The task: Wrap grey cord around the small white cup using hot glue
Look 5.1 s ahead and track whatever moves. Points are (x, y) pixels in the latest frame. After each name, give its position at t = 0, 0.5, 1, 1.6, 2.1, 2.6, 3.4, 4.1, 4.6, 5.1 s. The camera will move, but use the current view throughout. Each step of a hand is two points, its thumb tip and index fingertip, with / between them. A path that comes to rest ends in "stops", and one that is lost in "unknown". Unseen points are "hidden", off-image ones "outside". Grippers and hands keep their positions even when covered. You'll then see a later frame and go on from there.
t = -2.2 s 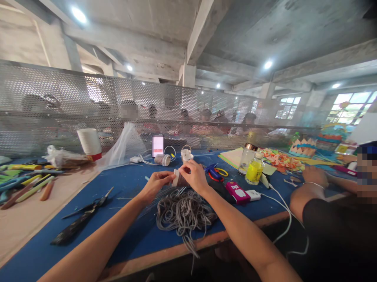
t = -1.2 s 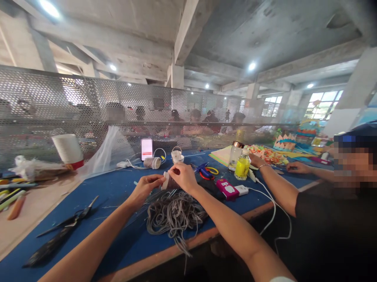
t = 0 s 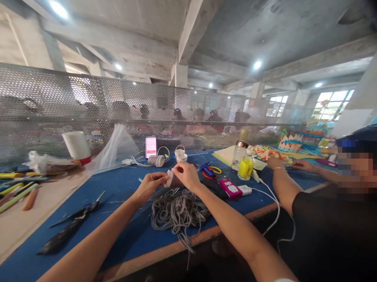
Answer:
small cup wrapped in grey cord: (173, 180) (172, 180) (174, 180) (171, 171) (169, 170) (166, 170) (167, 167) stops
blue hot glue gun: (206, 168) (206, 168) (206, 168) (206, 168) (206, 168) (206, 168) (204, 167) (206, 155) (184, 162) (177, 169)
left hand: (169, 177)/(171, 180) (169, 178)/(171, 181) (170, 178)/(171, 181) (163, 172)/(165, 172) (161, 171)/(162, 172) (159, 170)/(160, 170) stops
right hand: (174, 169)/(175, 171) (174, 169)/(175, 170) (174, 167)/(174, 169) (177, 165)/(177, 162) (174, 171)/(174, 161) (172, 174)/(171, 172) (207, 171)/(210, 168) (203, 157)/(206, 156) (182, 168)/(181, 168) (175, 176)/(178, 176)

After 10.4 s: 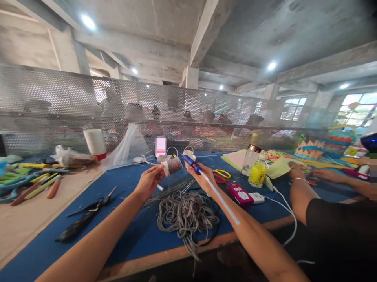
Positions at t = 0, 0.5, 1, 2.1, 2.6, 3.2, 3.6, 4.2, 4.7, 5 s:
small cup wrapped in grey cord: (172, 166) (172, 166) (175, 166) (174, 164) (177, 170) (181, 177) stops
blue hot glue gun: (193, 164) (214, 161) (215, 167) (213, 171) stops
left hand: (164, 167)/(164, 166) (163, 167)/(163, 166) (166, 168)/(166, 167) (165, 168)/(166, 166) (170, 170)/(171, 171) (175, 174)/(178, 176) (176, 176)/(177, 178) stops
right hand: (191, 170)/(192, 170) (213, 166)/(217, 162) (218, 173)/(222, 169) (171, 185)/(170, 182) (183, 170)/(182, 170) (184, 168)/(183, 168) (184, 168)/(184, 168) stops

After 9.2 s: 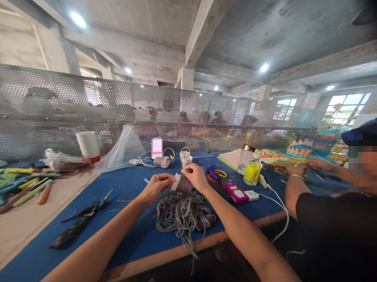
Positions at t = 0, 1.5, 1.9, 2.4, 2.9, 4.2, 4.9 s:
small cup wrapped in grey cord: (181, 183) (174, 173) (175, 174) (173, 169) stops
blue hot glue gun: (210, 171) (210, 171) (210, 171) (210, 171) (209, 170) (211, 157) (186, 169)
left hand: (175, 180)/(177, 183) (168, 171)/(170, 172) (169, 173)/(171, 173) (165, 171)/(166, 170) (164, 170)/(165, 169) (163, 170)/(165, 169) (166, 171)/(168, 170)
right hand: (183, 170)/(184, 173) (179, 173)/(180, 166) (181, 172)/(179, 169) (187, 167)/(184, 166) (209, 168)/(214, 164) (208, 159)/(208, 158) (184, 176)/(185, 176)

